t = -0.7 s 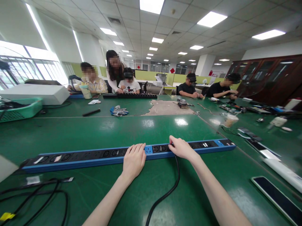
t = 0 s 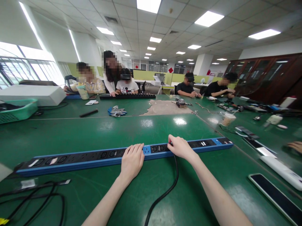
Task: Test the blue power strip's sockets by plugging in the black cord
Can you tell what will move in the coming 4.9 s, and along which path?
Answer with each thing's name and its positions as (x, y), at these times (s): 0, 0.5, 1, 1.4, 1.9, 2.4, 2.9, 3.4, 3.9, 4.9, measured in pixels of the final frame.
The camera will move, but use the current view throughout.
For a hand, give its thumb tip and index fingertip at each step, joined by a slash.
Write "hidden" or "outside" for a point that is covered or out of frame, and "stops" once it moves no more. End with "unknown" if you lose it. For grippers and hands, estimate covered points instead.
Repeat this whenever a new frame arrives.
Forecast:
black power cord with plug: (172, 188) (189, 181) (178, 179) (175, 181) (174, 181) (159, 173) (158, 172) (159, 172) stops
left hand: (142, 152)/(146, 144) (143, 152)/(146, 144) (143, 152)/(146, 144) (143, 152)/(146, 144) (170, 154)/(173, 145) stops
right hand: (170, 143)/(171, 143) (198, 134)/(198, 134) (193, 135)/(190, 134) (187, 141)/(185, 140) (195, 147)/(187, 141) (187, 139)/(190, 140) (183, 136)/(187, 140) (182, 136)/(186, 137) (183, 136)/(187, 137) (182, 137)/(185, 139)

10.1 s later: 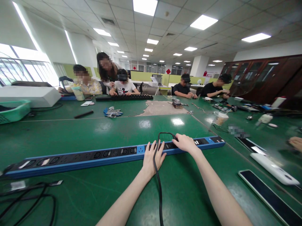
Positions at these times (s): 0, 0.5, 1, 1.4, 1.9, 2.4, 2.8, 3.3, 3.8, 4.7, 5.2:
black power cord with plug: (157, 172) (157, 171) (157, 171) (157, 169) (156, 169) (157, 170) (157, 168) (157, 170) (157, 170) (157, 168) (161, 167)
right hand: (173, 139)/(178, 140) (173, 139)/(177, 140) (172, 137)/(176, 139) (173, 137)/(176, 138) (172, 138)/(176, 137) (172, 137)/(177, 138) (172, 138)/(176, 138) (172, 138)/(177, 138) (173, 137)/(177, 138) (175, 134)/(178, 136) (187, 130)/(184, 129)

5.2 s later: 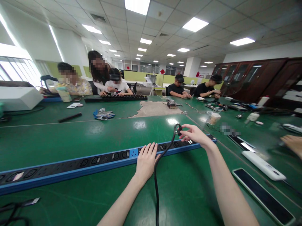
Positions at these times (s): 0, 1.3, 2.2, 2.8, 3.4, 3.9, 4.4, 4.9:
black power cord with plug: (155, 173) (189, 191) (190, 193) (190, 193) (188, 193) (189, 194) stops
right hand: (181, 132)/(178, 130) (186, 138)/(186, 136) (186, 141)/(185, 138) (182, 141)/(186, 142) (181, 141)/(186, 143) stops

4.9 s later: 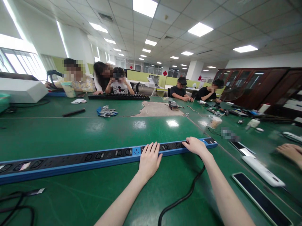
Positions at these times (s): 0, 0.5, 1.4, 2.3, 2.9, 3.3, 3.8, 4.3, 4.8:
black power cord with plug: (191, 192) (190, 192) (201, 190) stops
right hand: (183, 142)/(188, 145) (184, 141)/(188, 145) (206, 138)/(208, 140) (201, 141)/(203, 141) stops

